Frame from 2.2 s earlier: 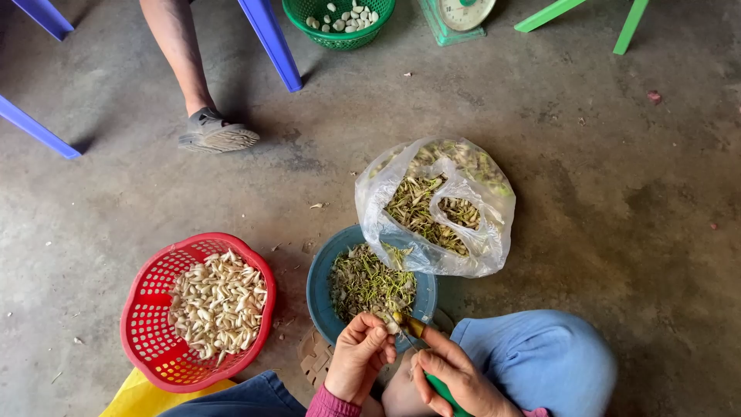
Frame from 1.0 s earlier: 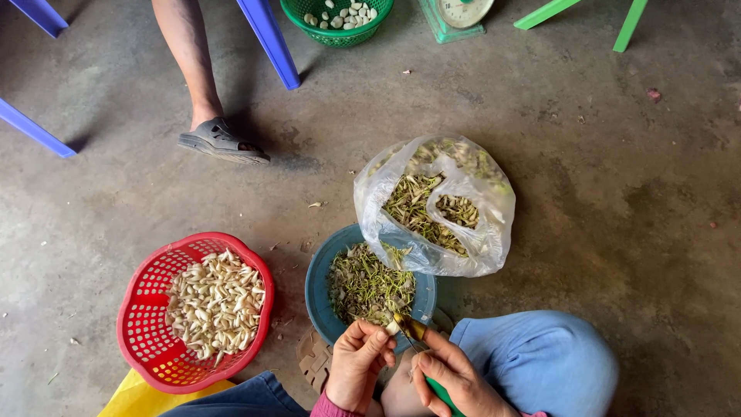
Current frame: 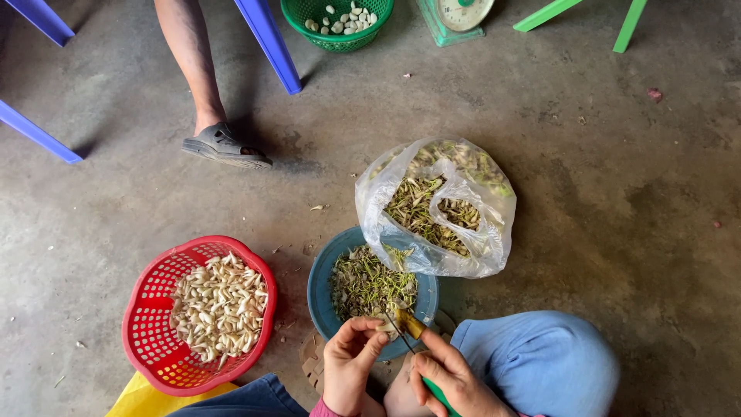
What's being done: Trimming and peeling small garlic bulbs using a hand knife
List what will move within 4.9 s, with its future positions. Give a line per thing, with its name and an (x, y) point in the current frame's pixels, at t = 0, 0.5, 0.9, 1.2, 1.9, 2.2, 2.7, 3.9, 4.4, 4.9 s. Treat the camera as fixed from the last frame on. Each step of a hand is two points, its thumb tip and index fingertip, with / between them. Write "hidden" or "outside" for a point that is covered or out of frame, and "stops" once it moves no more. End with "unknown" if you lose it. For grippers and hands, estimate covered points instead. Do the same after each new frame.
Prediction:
green-handled knife: (420, 366) (433, 370) (432, 360) (435, 346) (436, 363) (431, 364) (421, 359) (422, 358) (420, 360) (436, 364)
small garlic bulb: (386, 326) (380, 324) (386, 325) (391, 327) (400, 330) (397, 325) (393, 334) (396, 339) (398, 329) (386, 325)
left hand: (386, 340)/(380, 324) (370, 335)/(368, 323) (383, 324)/(390, 316) (401, 323)/(397, 320) (395, 341)/(398, 333) (393, 336)/(393, 332) (394, 336)/(393, 332) (399, 345)/(394, 339) (392, 339)/(399, 342) (392, 334)/(386, 318)
right hand: (419, 360)/(399, 328) (427, 351)/(409, 320) (427, 339)/(418, 347) (435, 340)/(415, 320) (435, 355)/(409, 330) (429, 357)/(406, 330) (418, 366)/(403, 333) (422, 360)/(407, 333) (422, 368)/(410, 328) (432, 351)/(415, 318)

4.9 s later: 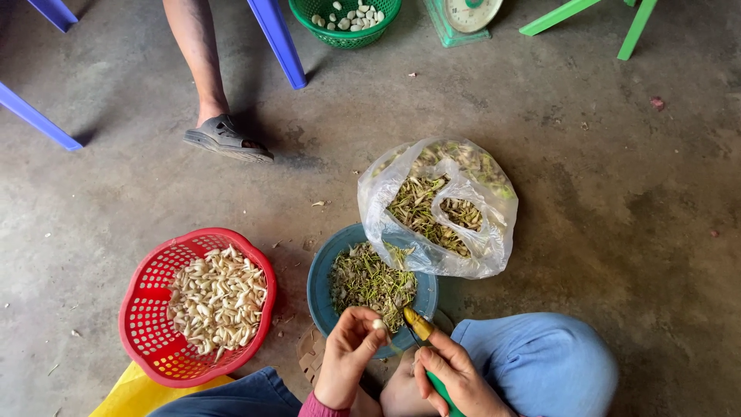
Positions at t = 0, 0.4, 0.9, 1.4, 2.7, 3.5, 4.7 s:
left hand: (384, 335)/(378, 319) (385, 339)/(381, 329) (368, 357)/(364, 350) (379, 327)/(380, 306) (367, 289)/(372, 273) (377, 325)/(377, 315) (375, 332)/(382, 326)
right hand: (423, 354)/(408, 319) (418, 358)/(398, 331) (422, 348)/(409, 322) (432, 340)/(414, 315) (427, 345)/(411, 317) (430, 347)/(413, 316) (421, 360)/(396, 330)

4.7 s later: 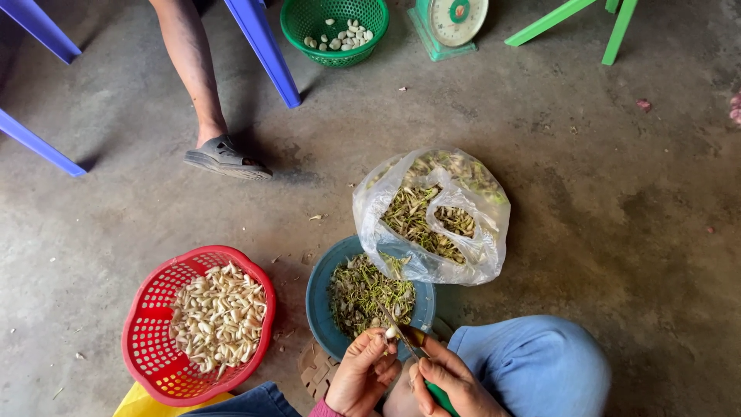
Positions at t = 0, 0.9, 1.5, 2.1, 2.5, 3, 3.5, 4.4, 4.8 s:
green-handled knife: (421, 368) (409, 370) (416, 372) (415, 357) (407, 373) stops
slender garlic bulb: hidden hidden hidden hidden (330, 332) (376, 337) (366, 340) (376, 343) (378, 345)
left hand: (378, 339)/(384, 333) (377, 339)/(379, 337) (383, 340)/(383, 337) (295, 357)/(300, 344) (326, 347)/(322, 306) (377, 348)/(378, 336) (368, 344)/(367, 335) (373, 350)/(374, 342) (375, 352)/(376, 344)
right hand: (422, 363)/(398, 335) (410, 373)/(398, 332) (415, 363)/(395, 337) (413, 352)/(401, 324) (403, 363)/(381, 336) (405, 366)/(386, 333) (407, 375)/(388, 336) (414, 369)/(393, 340) (414, 369)/(393, 338)

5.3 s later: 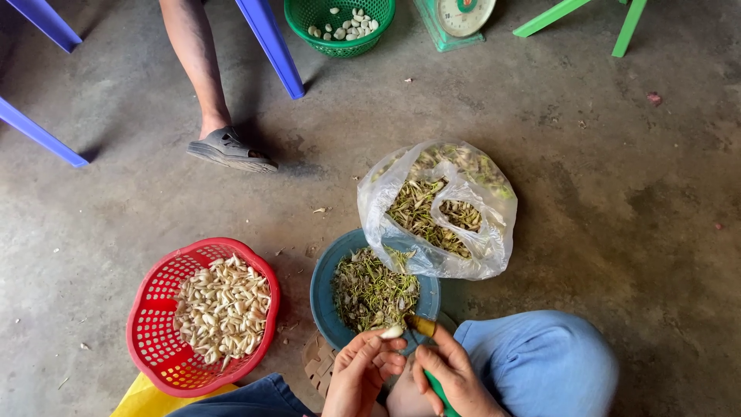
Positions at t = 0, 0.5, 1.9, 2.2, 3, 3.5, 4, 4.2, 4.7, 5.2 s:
green-handled knife: (427, 371) (420, 368) (416, 374) (406, 369) (411, 369) (420, 368) (405, 368) (411, 369) (445, 377) (436, 354)
left hand: (372, 340)/(392, 332) (376, 344)/(389, 331) (373, 342)/(382, 329) (376, 344)/(379, 330) (377, 344)/(377, 326) (370, 341)/(375, 324) (375, 344)/(372, 346) (383, 358)/(387, 345) (350, 330)/(361, 323) (364, 324)/(368, 313)
right hand: (423, 351)/(409, 322) (422, 361)/(401, 333) (415, 369)/(402, 325) (407, 379)/(404, 332) (414, 369)/(399, 337) (419, 357)/(400, 333) (402, 371)/(391, 329) (407, 370)/(395, 335) (432, 357)/(416, 359) (432, 351)/(411, 323)

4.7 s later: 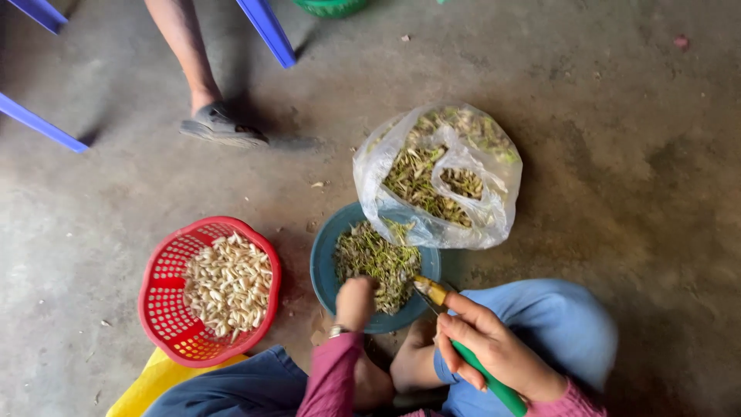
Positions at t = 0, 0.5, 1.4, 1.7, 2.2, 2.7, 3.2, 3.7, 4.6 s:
green-handled knife: (456, 343) (449, 320) (439, 333) (431, 332) (428, 333) (431, 330) (440, 326) (421, 328) (423, 330)
left hand: (368, 293)/(379, 287) (384, 288)/(387, 277) (392, 296)/(397, 285) (394, 305)/(400, 289) (396, 304)/(394, 298) (401, 307)/(397, 302) (406, 309)/(404, 303) (397, 305)/(400, 293) (398, 305)/(393, 300)
right hand: (444, 322)/(427, 324) (445, 316)/(425, 289) (437, 320)/(421, 284) (429, 325)/(408, 299) (430, 334)/(414, 298) (432, 327)/(413, 299) (439, 314)/(425, 287) (422, 336)/(419, 294) (423, 331)/(417, 287)

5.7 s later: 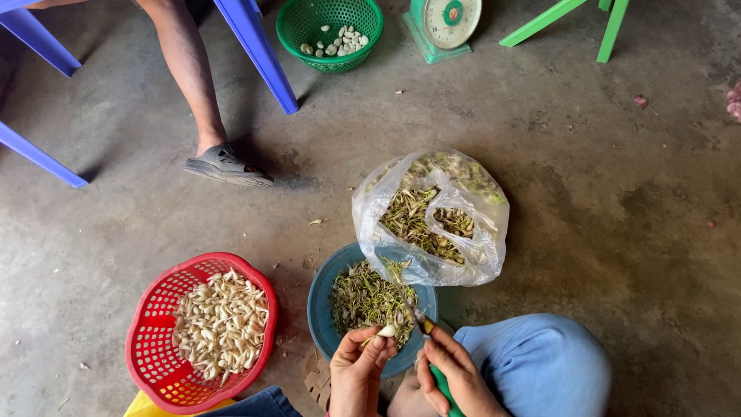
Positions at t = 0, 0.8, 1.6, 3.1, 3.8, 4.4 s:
green-handled knife: (431, 363) (421, 369) (408, 371) (425, 374) (418, 385) (423, 379)
sprouted garlic bulb: (387, 331) (397, 343) hidden hidden hidden hidden
left hand: (376, 343)/(376, 331) (393, 353)/(388, 351) (377, 356)/(378, 348) (368, 364)/(377, 328) (383, 351)/(378, 344) (384, 355)/(380, 350)
right hand: (430, 347)/(408, 330) (419, 357)/(404, 332) (405, 371)/(392, 339) (421, 359)/(402, 334) (415, 374)/(395, 338) (421, 369)/(397, 344)

